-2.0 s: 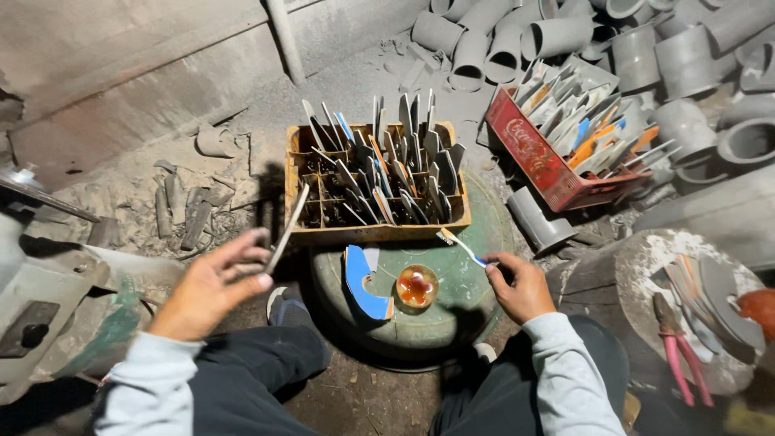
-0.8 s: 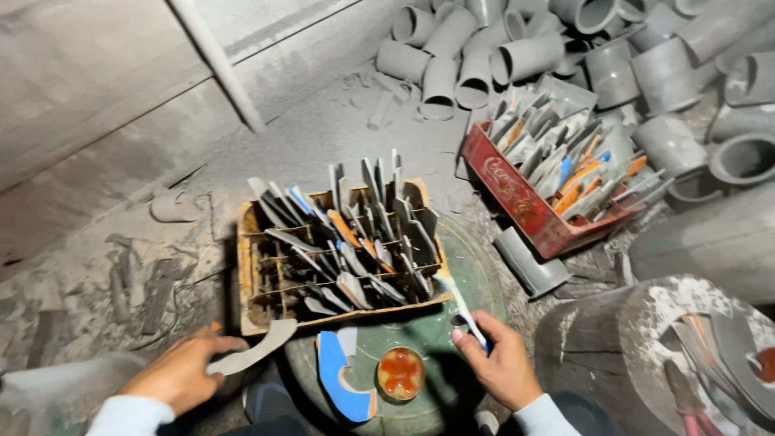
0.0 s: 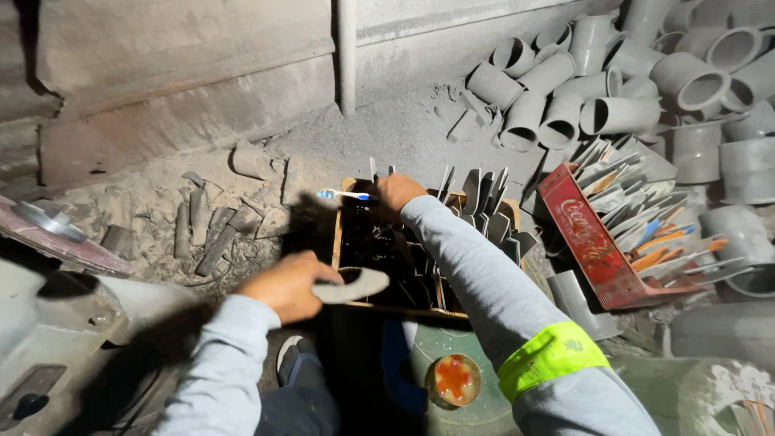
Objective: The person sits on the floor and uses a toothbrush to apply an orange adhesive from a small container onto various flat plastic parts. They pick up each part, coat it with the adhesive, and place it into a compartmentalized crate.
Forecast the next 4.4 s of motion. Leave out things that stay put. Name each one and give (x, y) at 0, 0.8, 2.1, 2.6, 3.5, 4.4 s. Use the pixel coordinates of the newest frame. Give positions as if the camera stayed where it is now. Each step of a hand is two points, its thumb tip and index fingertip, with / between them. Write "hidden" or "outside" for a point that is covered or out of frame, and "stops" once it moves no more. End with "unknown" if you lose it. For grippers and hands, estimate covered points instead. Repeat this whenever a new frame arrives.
white and blue toothbrush: (352, 195) (390, 204) (410, 178) (563, 316) (549, 317) (465, 384)
gray curved flat plastic piece: (351, 289) (342, 277) (358, 228) (382, 224) (377, 227) (377, 245)
left hand: (317, 301)/(338, 287) (319, 286)/(329, 265) (359, 237)/(344, 208) (371, 227)/(362, 197) (364, 214)/(350, 183) (392, 366)/(367, 344)
right hand: (375, 207)/(378, 195) (417, 214)/(421, 209) (426, 195)/(428, 185) (550, 330)/(539, 316) (540, 332)/(532, 321) (482, 417)/(481, 385)

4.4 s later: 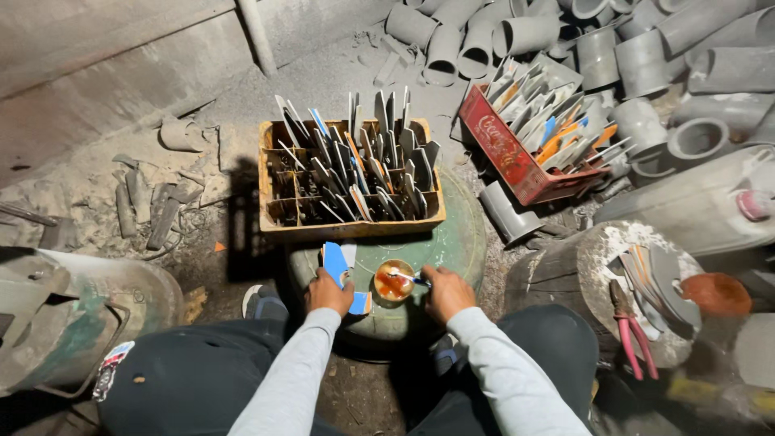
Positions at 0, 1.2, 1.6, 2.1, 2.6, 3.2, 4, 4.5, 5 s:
white and blue toothbrush: (412, 279) hidden (429, 286) (426, 284) (439, 273) (424, 274) (450, 271) (403, 296) (418, 278)
blue curved flat plastic piece: (338, 274) (336, 288) (369, 296) (382, 297) (375, 294) (362, 290) (370, 296) (361, 292) (369, 293)
left hand: (347, 282)/(322, 269) (314, 269)/(330, 275) (345, 272)/(361, 280) (358, 274)/(375, 283) (352, 270)/(367, 280) (341, 269)/(356, 280) (351, 274)/(365, 285) (339, 269)/(359, 279) (346, 271)/(363, 281)
right hand: (431, 302)/(426, 276) (458, 328)/(457, 316) (451, 302)/(448, 292) (444, 300)/(441, 288) (458, 297)/(456, 284) (442, 301)/(440, 287) (463, 288)/(465, 274) (424, 312)/(420, 298) (433, 299)/(432, 284)

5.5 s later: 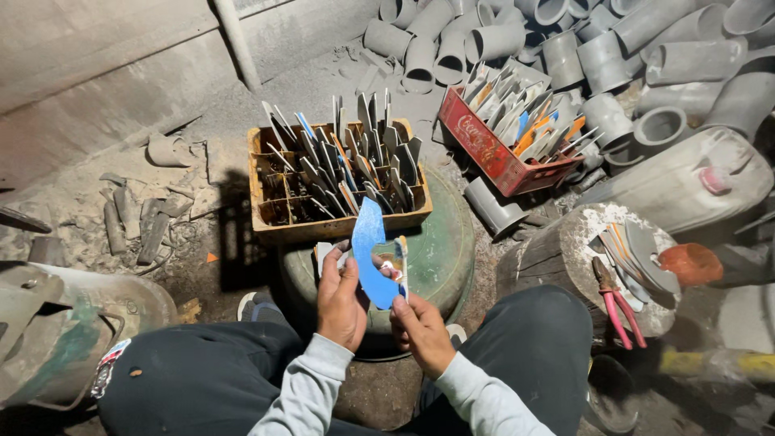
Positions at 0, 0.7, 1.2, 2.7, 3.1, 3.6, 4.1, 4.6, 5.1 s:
white and blue toothbrush: (404, 272) (434, 233) (405, 273) (415, 270) (424, 263) (404, 278) (428, 289) (416, 266) (442, 249)
blue curved flat plastic piece: (366, 252) (401, 282) (371, 263) (373, 267) (382, 266) (374, 250) (370, 250) (379, 267) (389, 267)
left hand: (349, 257)/(353, 244) (351, 298)/(386, 263) (341, 296)/(348, 265) (339, 291)/(354, 265) (340, 294)/(356, 268) (343, 286)/(350, 253) (337, 286)/(346, 252) (339, 295)/(357, 269) (344, 291)/(361, 269)
right hand: (406, 294)/(399, 306) (441, 253)/(445, 267) (422, 282)/(412, 269) (439, 286)/(433, 273) (446, 274)/(442, 264) (422, 285)/(414, 276) (446, 292)/(446, 291) (441, 277)/(435, 264) (453, 264)/(452, 256)

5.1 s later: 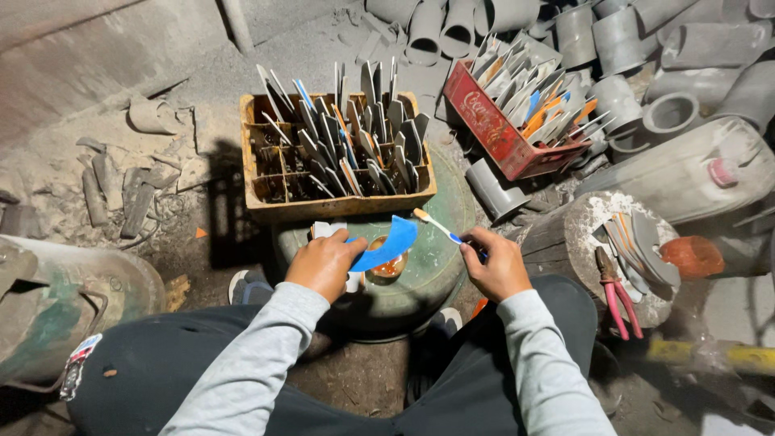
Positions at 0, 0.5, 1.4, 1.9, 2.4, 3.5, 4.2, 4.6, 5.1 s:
white and blue toothbrush: (447, 233) (414, 264) (409, 264) (415, 259) (427, 287) (423, 246) (468, 220) (465, 241) (454, 239)
blue curved flat plastic piece: (390, 248) (382, 238) (377, 240) (370, 232) (363, 227) (388, 243) stops
left hand: (343, 271)/(361, 250) (342, 273)/(355, 246) (346, 274)/(340, 235) (352, 276)/(338, 235) (358, 271)/(345, 235) (373, 264)/(400, 265) (379, 274)/(403, 271) (367, 262)/(395, 270) (378, 267)/(403, 267)
right hand: (457, 248)/(457, 240) (441, 275)/(437, 264) (422, 273)/(420, 255) (432, 271)/(433, 259) (448, 300)/(446, 280) (441, 263)/(441, 249) (477, 242)/(480, 230) (482, 255)/(481, 243) (467, 260)/(467, 249)

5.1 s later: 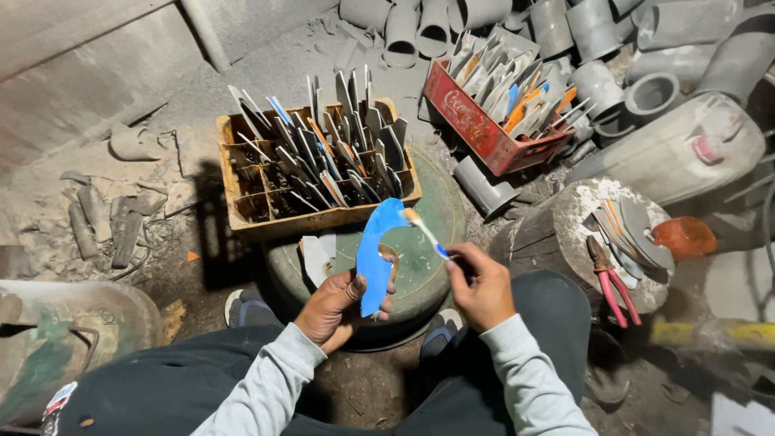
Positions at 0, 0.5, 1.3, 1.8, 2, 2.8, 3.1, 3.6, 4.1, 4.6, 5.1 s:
white and blue toothbrush: (434, 241) (427, 240) (416, 248) (425, 242) (435, 235) (401, 253) (428, 242) (426, 228) (434, 223) (392, 261) (409, 254)
blue curved flat plastic piece: (369, 252) (366, 256) (376, 258) (364, 249) (366, 245) (354, 232) (351, 235) (358, 242) (361, 238) (341, 226) (355, 241)
left hand: (357, 278)/(385, 275) (347, 277)/(377, 283) (362, 282)/(383, 289) (354, 275)/(383, 272) (353, 274)/(381, 271) (389, 284)/(382, 250) (376, 274)/(376, 241) (353, 273)/(379, 255) (358, 278)/(380, 257) (371, 269)/(362, 233) (368, 284)/(373, 240)
right hand: (449, 261)/(448, 250) (445, 267)/(436, 252) (442, 266)/(436, 251) (442, 264)/(441, 250) (448, 262)/(448, 249) (381, 296)/(388, 266) (424, 269)/(416, 253) (435, 244)/(432, 237) (443, 244)/(440, 236) (371, 307)/(375, 271) (387, 289)/(386, 267)

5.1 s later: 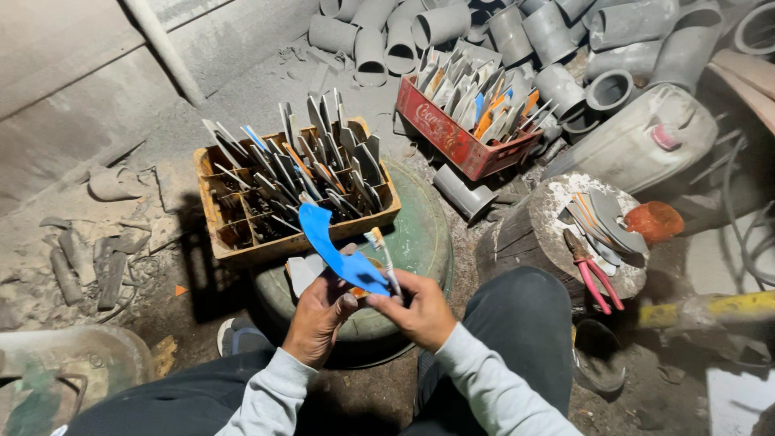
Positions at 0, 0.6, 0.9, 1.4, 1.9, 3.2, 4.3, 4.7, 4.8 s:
white and blue toothbrush: (389, 265) (413, 276) (411, 228) (374, 279) (395, 288) (397, 266) (392, 255) (405, 239) (392, 266)
blue curved flat plastic piece: (334, 257) (379, 304) (332, 273) (324, 261) (327, 258) (350, 273) (357, 271) (353, 263) (352, 262)
left hand: (349, 299)/(354, 254) (312, 327)/(357, 281) (294, 306)/(304, 274) (292, 294)/(298, 265) (298, 294)/(299, 262) (315, 305)/(326, 281) (319, 307)/(328, 282) (326, 302)/(329, 278) (325, 301)/(329, 279)
right hand: (370, 302)/(368, 280) (425, 311)/(406, 279) (419, 253)/(420, 229) (392, 283)/(381, 270) (415, 302)/(410, 282) (427, 279)/(416, 261) (415, 276)/(408, 259) (431, 263)/(422, 245) (425, 278)/(413, 257)

